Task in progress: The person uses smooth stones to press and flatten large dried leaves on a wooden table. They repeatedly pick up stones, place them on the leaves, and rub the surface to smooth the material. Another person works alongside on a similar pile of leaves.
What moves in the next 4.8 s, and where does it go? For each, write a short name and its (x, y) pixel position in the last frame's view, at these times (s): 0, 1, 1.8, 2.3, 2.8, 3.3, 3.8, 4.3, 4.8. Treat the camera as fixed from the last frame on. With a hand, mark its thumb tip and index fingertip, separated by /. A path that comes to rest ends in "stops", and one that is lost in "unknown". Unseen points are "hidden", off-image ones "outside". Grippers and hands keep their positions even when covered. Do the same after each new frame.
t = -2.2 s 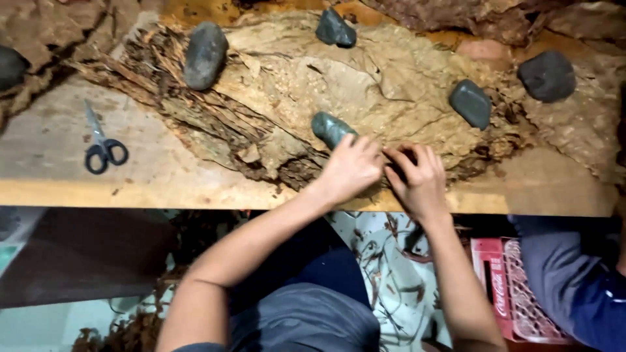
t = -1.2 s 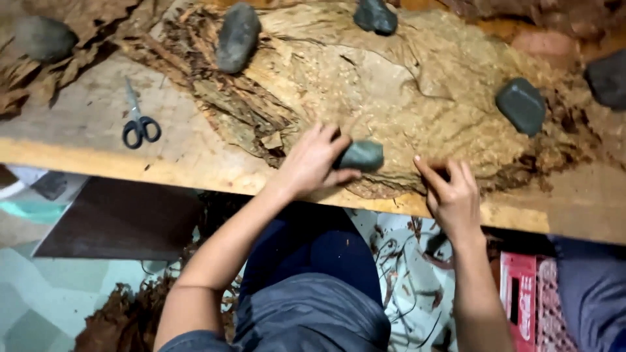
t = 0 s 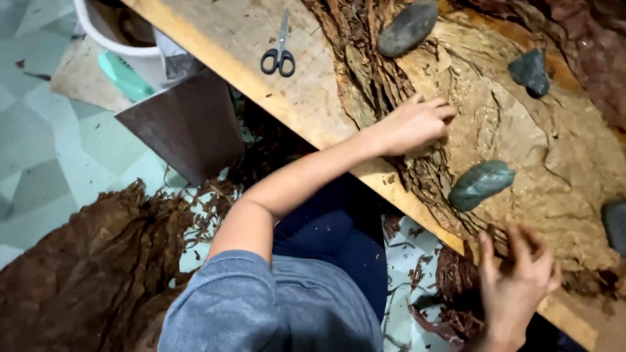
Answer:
green oblong stone: (481, 185) (468, 173) (464, 168) stops
large dried tobacco leaf: hidden hidden hidden (563, 46) outside outside (528, 164) (547, 226) (533, 203)
left hand: (436, 145)/(436, 147) (422, 174)/(435, 179) (471, 80)/(495, 78) outside outside (479, 320)/(475, 316) (512, 89)/(498, 105) (533, 225)/(549, 161) (570, 166)/(557, 154)
right hand: (478, 239)/(504, 221) (433, 186)/(482, 151) (563, 268)/(586, 271) unknown

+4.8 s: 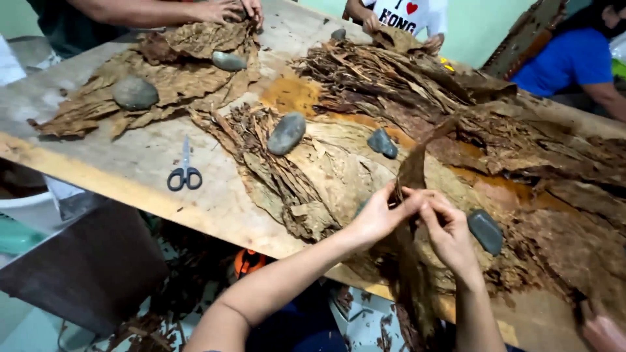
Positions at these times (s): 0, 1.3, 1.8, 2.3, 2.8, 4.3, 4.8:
large dried tobacco leaf: (415, 230) (428, 262) (379, 192) (376, 103) (394, 171) (406, 169) (411, 168)
left hand: (422, 198)/(415, 191) (392, 220)/(405, 227) (334, 201)/(329, 177) (425, 65)/(438, 79) (321, 172)/(328, 173) (346, 118)/(356, 97) (334, 115)/(346, 100)
right hand: (419, 199)/(405, 206) (488, 260)/(478, 256) (490, 206)/(498, 201) (446, 252)/(449, 238) (405, 239)/(414, 222) (326, 177)/(329, 135) (327, 183)/(336, 112)

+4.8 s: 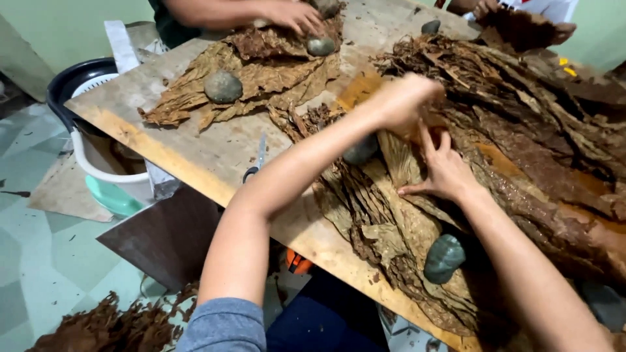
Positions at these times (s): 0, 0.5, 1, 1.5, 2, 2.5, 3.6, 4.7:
gray oval stone: (361, 150) (366, 141) (323, 119) (375, 129) (372, 115) (368, 124) stops
large dried tobacco leaf: (509, 196) (510, 207) (492, 207) (493, 221) (508, 204) (524, 210) (472, 189) (475, 181)
left hand: (420, 122)/(438, 106) (363, 118)/(361, 113) (316, 102)/(329, 117) (378, 142)/(373, 113) (390, 139)/(393, 104) (481, 250)/(501, 209) (463, 240)/(477, 233) (485, 231)/(492, 235)
right hand: (398, 195)/(422, 118) (414, 194)/(451, 119) (379, 196)/(394, 125) (377, 190)/(398, 124) (453, 210)/(461, 191) (554, 251)/(554, 245) (539, 205)/(537, 195) (496, 127)/(525, 123)

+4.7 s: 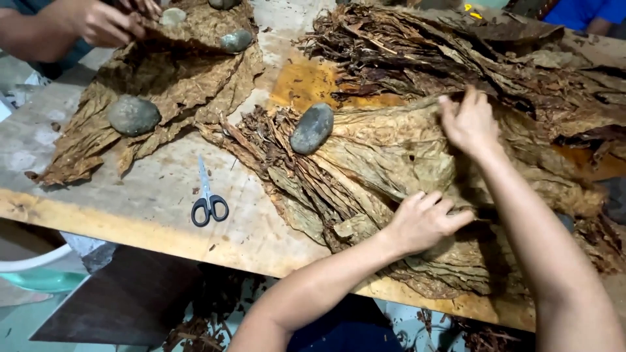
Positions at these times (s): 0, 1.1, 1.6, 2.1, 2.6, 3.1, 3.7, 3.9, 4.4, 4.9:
green oblong stone: (418, 241) (418, 241) (418, 241) (418, 241) (418, 241) (418, 241) (418, 241) (418, 241) (418, 241) (429, 255)
large dried tobacco leaf: (435, 161) (468, 179) (477, 182) (471, 174) (460, 176) (460, 175) (460, 186) (467, 189) (465, 188) (467, 196)
left hand: (459, 212)/(466, 214) (415, 111)/(401, 86) (420, 102)/(419, 91) (425, 61)/(426, 58) (382, 77)/(365, 83) (381, 84)/(361, 79) (404, 217)/(421, 211) (407, 221)/(414, 214) (419, 213)/(425, 208) (415, 244)/(414, 239)
right hand: (441, 99)/(465, 88) (428, 130)/(459, 100) (429, 132)/(455, 102) (424, 135)/(430, 108) (427, 134)/(436, 116) (422, 139)/(435, 115) (418, 137)/(428, 119) (432, 149)/(433, 136) (468, 168)/(460, 143) (471, 259)/(464, 250)

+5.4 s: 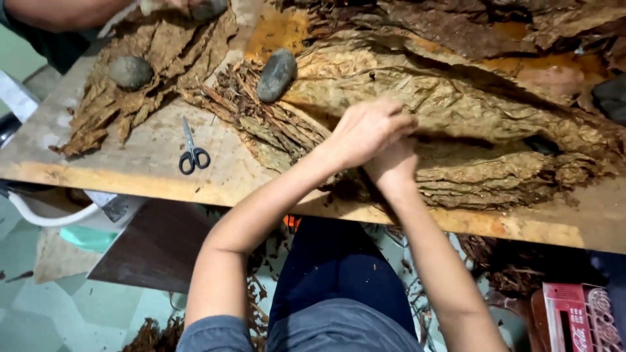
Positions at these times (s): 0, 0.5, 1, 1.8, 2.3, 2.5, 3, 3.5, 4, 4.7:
green oblong stone: (409, 200) (420, 215) (395, 158) (403, 168) stops
dark angular stone: hidden hidden hidden hidden (394, 42) (394, 42) (394, 42) (394, 42) (400, 57) (391, 44)
large dried tobacco leaf: (435, 98) (421, 115) (411, 120) (442, 119) (446, 122) (448, 117) (452, 110) (444, 102) (455, 94) (445, 109)
left hand: (410, 132)/(402, 128) (390, 184)/(397, 183) (374, 203)/(377, 190) (341, 182)/(351, 161) (355, 183)/(348, 168) (354, 175)/(354, 163) (328, 136)/(333, 134) (381, 113)/(384, 85) (392, 59)/(412, 53) (389, 34)/(394, 37)
right hand: (364, 153)/(395, 131) (400, 228)/(415, 189) (381, 156)/(407, 143) (578, 177)/(567, 150) (536, 187)/(535, 168) (529, 190)/(544, 167) (593, 173)/(595, 169) (414, 125)/(405, 101) (415, 125)/(410, 96) (456, 61)/(460, 59)

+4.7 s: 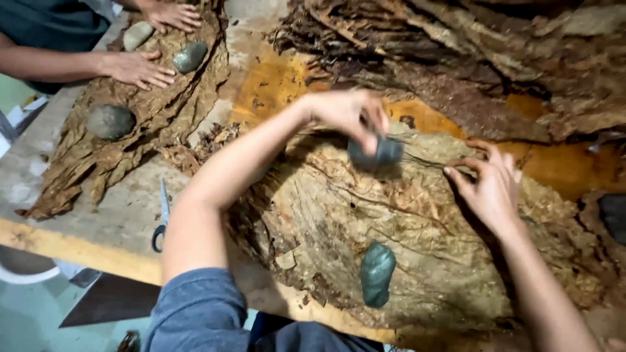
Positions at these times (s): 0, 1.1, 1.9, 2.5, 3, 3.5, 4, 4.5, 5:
dark angular stone: (376, 151) (334, 245) (334, 245) (334, 245) (334, 245) (355, 224) (359, 121) (367, 118) (359, 117)
large dried tobacco leaf: (425, 230) (421, 224) (423, 208) (416, 207) (413, 211) (421, 211) (415, 209) (427, 212) (449, 217)
left hand: (372, 150)/(380, 142) (392, 130)/(378, 130) (386, 107)/(375, 102) (371, 118)/(366, 114) (343, 235)/(344, 225) (347, 239)/(345, 206) (362, 127)/(345, 109) (367, 111)/(371, 88) (548, 155)/(526, 155)
right hand: (445, 172)/(451, 166) (354, 201)/(349, 179) (361, 183)/(382, 135) (365, 145)/(366, 131) (358, 147)/(372, 126) (351, 153)/(375, 120) (351, 149)/(375, 122) (464, 163)/(475, 166) (537, 258)/(562, 237)

